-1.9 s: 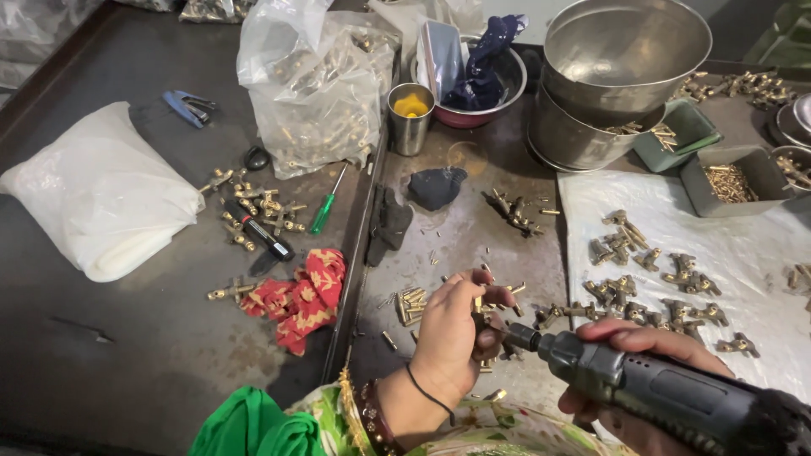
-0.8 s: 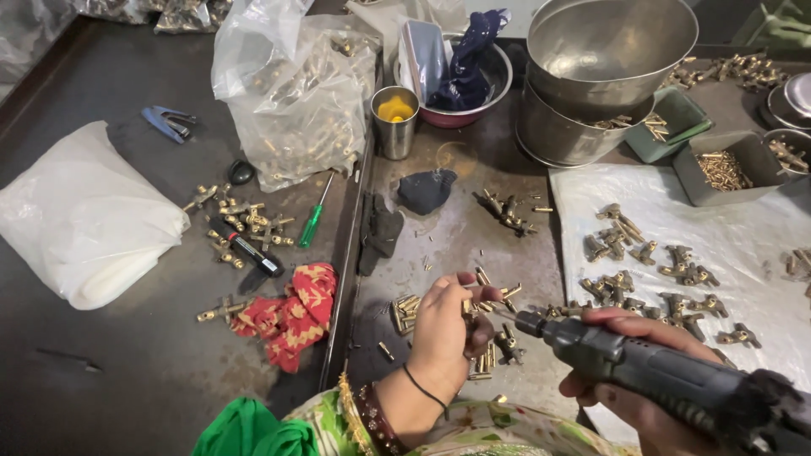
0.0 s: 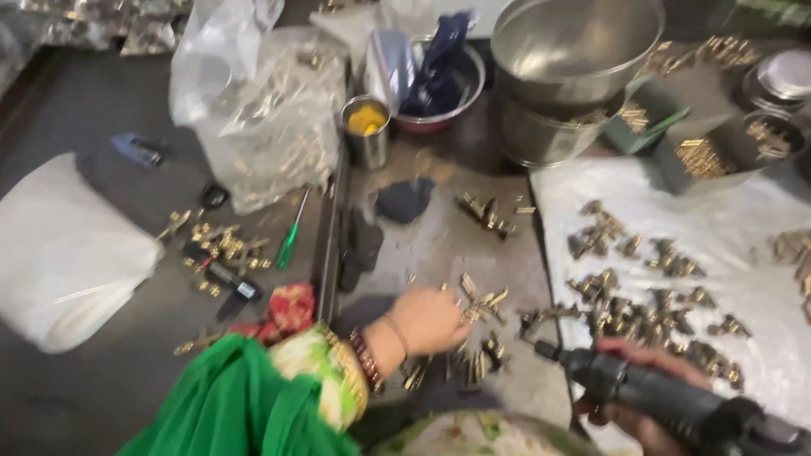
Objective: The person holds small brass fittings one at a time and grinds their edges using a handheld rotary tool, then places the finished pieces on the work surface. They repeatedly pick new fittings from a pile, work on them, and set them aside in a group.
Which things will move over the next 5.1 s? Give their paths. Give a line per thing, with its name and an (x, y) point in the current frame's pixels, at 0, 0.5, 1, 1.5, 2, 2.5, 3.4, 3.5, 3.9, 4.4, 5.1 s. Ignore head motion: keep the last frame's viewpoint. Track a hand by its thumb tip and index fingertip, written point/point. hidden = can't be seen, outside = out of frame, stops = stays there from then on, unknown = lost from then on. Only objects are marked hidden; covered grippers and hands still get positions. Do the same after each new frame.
gray handheld rotary tool: (659, 396) (656, 394) (643, 383) (628, 381) (639, 337) (628, 361) (577, 424) (572, 428) (578, 435) (576, 428) (572, 416)
small brass fittings: (474, 208) (474, 208) (474, 208) (491, 192) (464, 270) (462, 301) (466, 339) (467, 340) (468, 351) (467, 342) (465, 331)
left hand: (463, 324)/(442, 316) (495, 311)/(491, 310) (589, 257)/(582, 229) (495, 189)/(482, 198) (457, 235)/(474, 255) (460, 270)/(482, 265) (474, 306)/(504, 287) (474, 307)/(505, 289) (481, 321)/(520, 311) (482, 316)/(520, 308) (475, 308)/(508, 288)
right hand: (615, 406)/(631, 356) (619, 409)/(635, 357) (617, 388)/(616, 344) (602, 386)/(599, 347) (593, 357)/(600, 303) (573, 381)/(591, 319) outside/(609, 455) outside outside/(615, 418) unknown

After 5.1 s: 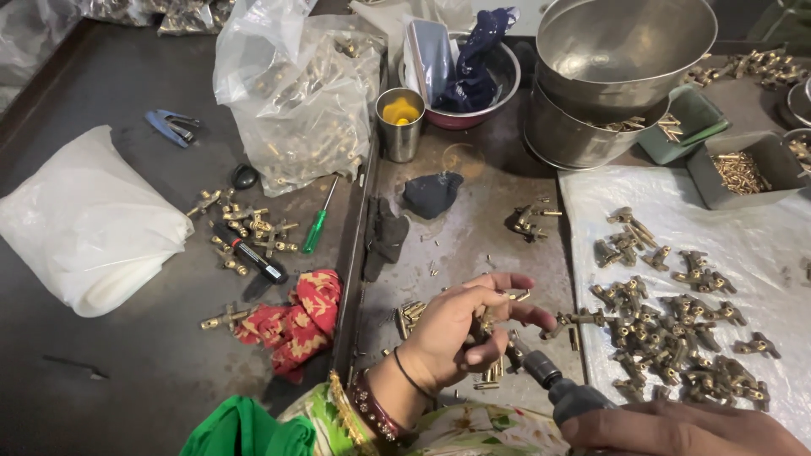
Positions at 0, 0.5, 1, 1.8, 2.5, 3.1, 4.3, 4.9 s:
gray handheld rotary tool: (589, 415) (627, 417) (671, 406) (673, 419) (662, 392) (664, 381) (655, 426) (651, 422)
small brass fittings: (484, 326) (516, 295) hidden hidden hidden hidden hidden hidden
small brass fittings: (523, 220) (523, 220) (523, 220) (520, 219) (535, 203) (495, 296) (492, 317) (493, 313)
left hand: (496, 303)/(530, 286) (505, 290)/(515, 262) (488, 274)/(467, 270) (536, 229)/(527, 216) (543, 191)/(557, 175) (499, 258)/(513, 276) (491, 294)/(506, 290) (493, 289)/(508, 286)
right hand: outside/(583, 424) (675, 440)/(644, 414) (707, 427)/(685, 388) (695, 432)/(665, 388) (689, 404)/(664, 368) (627, 410)/(630, 346) outside/(627, 386) (634, 448)/(622, 387)

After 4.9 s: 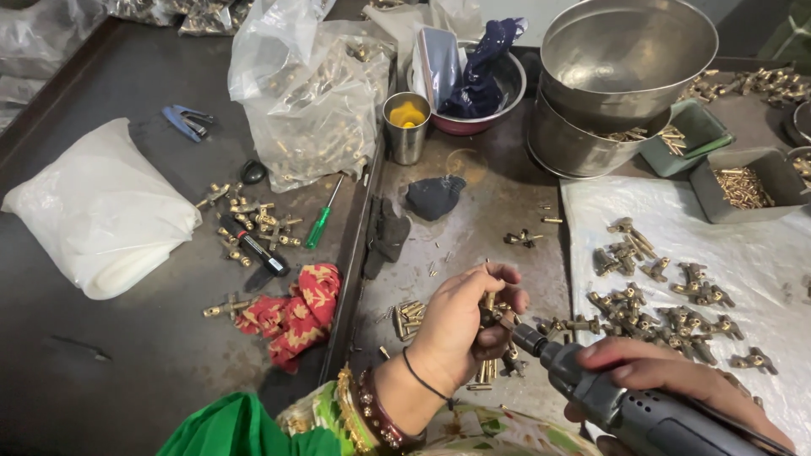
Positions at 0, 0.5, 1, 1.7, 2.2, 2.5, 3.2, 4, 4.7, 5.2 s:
gray handheld rotary tool: (644, 415) (628, 412) (639, 419) (632, 413) (651, 355) (652, 351) (651, 357) (682, 402) (674, 400) (674, 390)
small brass fittings: (494, 310) (496, 313) (488, 314) (489, 316) (483, 295) (477, 288) (476, 300) hidden hidden hidden
small brass fittings: (522, 238) (522, 238) (522, 238) (522, 238) (522, 238) (522, 238) (522, 238) (522, 238) (518, 230) (488, 293)
left hand: (494, 283)/(509, 280) (498, 288)/(512, 283) (489, 284)/(506, 279) (492, 289)/(509, 279) (477, 272)/(492, 264) (471, 265)/(486, 253) (470, 270)/(485, 255) (549, 278)/(547, 265) (520, 241)/(522, 237) (492, 256)/(509, 268)
right hand: (627, 442)/(616, 380) (630, 429)/(607, 383) (667, 427)/(623, 385) (627, 434)/(612, 376) (595, 373)/(617, 313) (598, 364)/(613, 306) (596, 369)/(618, 310) (650, 400)/(648, 359) (646, 405)/(654, 359) (634, 411)/(655, 348)

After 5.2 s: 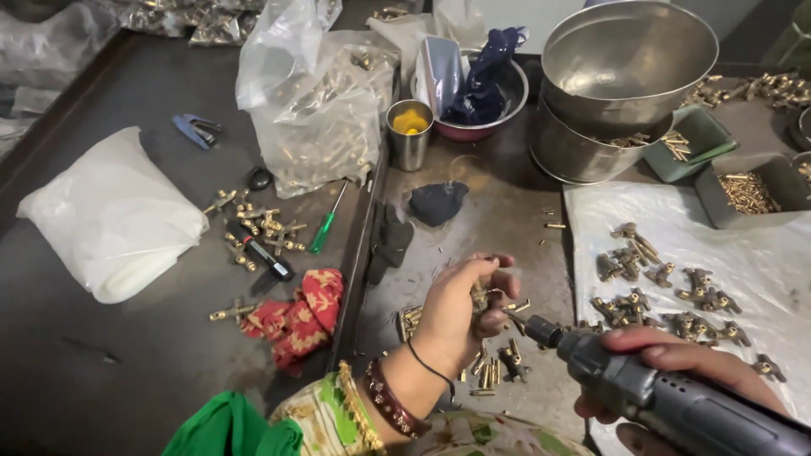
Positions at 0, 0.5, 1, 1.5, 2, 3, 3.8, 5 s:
gray handheld rotary tool: (665, 396) (629, 415) (589, 416) (585, 408) (616, 412) (605, 406) (600, 400) (632, 419)
small brass fittings: (484, 298) (471, 314) (453, 313) (451, 312) (452, 320) (453, 325) (445, 316) hidden
left hand: (488, 261)/(505, 273) (473, 285)/(490, 274) (457, 286)/(468, 273) (449, 284)/(461, 271) (453, 280)/(470, 279) (458, 300)/(460, 283) (440, 287)/(442, 272) (508, 315)/(480, 314)
right hand: (627, 417)/(646, 354) (586, 432)/(600, 369) (544, 425)/(558, 362) (532, 418)/(546, 354) (569, 423)/(586, 359) (553, 424)/(572, 357) (544, 410)/(563, 350) (577, 434)/(581, 386)

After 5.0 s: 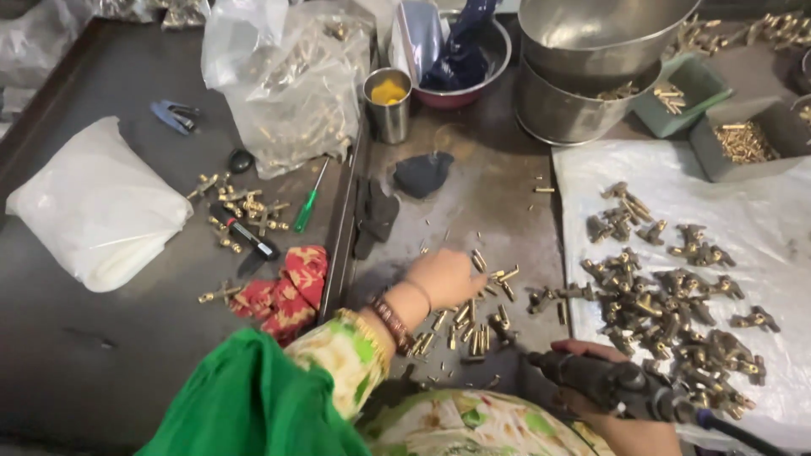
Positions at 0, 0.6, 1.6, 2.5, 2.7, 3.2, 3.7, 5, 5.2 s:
gray handheld rotary tool: (615, 385) (649, 366) (650, 369) (629, 367) (636, 366) (654, 353) (623, 350) (618, 346) (617, 346)
left hand: (489, 290)/(463, 291) (503, 333)/(508, 328) (568, 284)/(568, 255) (641, 297)/(654, 260) (549, 282)/(551, 262) (400, 298)/(396, 277) (396, 341)/(398, 327) (494, 292)/(497, 276) (562, 247)/(571, 214)
right hand: (561, 403)/(564, 355) (565, 397)/(564, 355) (589, 397)/(574, 361) (579, 405)/(570, 369) (577, 401)/(584, 364) (643, 381)/(635, 352) (648, 376)/(642, 344) (676, 384)/(665, 379) (679, 390)/(665, 385)

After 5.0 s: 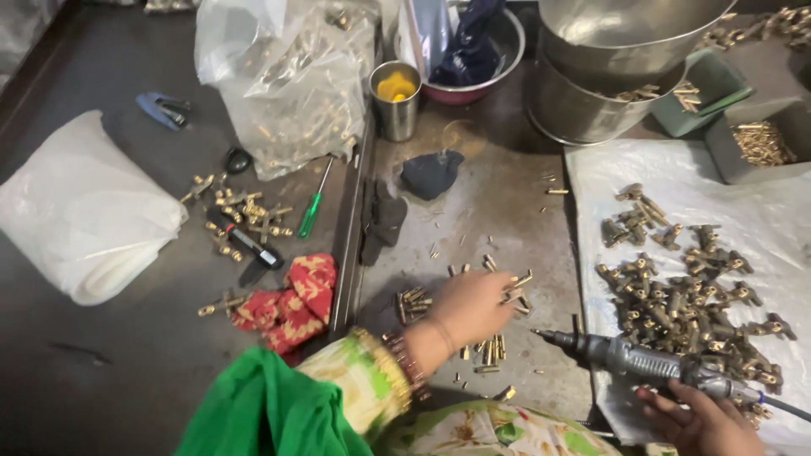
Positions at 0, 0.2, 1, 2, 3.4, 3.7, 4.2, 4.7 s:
gray handheld rotary tool: (646, 364) (643, 361) (608, 360) stops
pile of brass pins: (488, 323) (488, 323) (488, 323) (459, 326) (449, 314) stops
long brass stem: (651, 208) (651, 208) (651, 208) (651, 208) (651, 209) (648, 200) (641, 182) (641, 182)
left hand: (512, 303)/(514, 285) (588, 259)/(598, 222) (381, 309)/(381, 295) (403, 313)/(394, 319) (421, 314)/(411, 298) (390, 313)/(389, 299) (400, 301)/(402, 281) (416, 263)/(416, 240)
right hand: (688, 390)/(676, 383) (690, 395)/(675, 389) (572, 344)/(569, 311) (468, 294)/(466, 287) (648, 212)/(660, 211) (557, 263)/(550, 240) (505, 281)/(494, 264) (480, 242)/(472, 226)

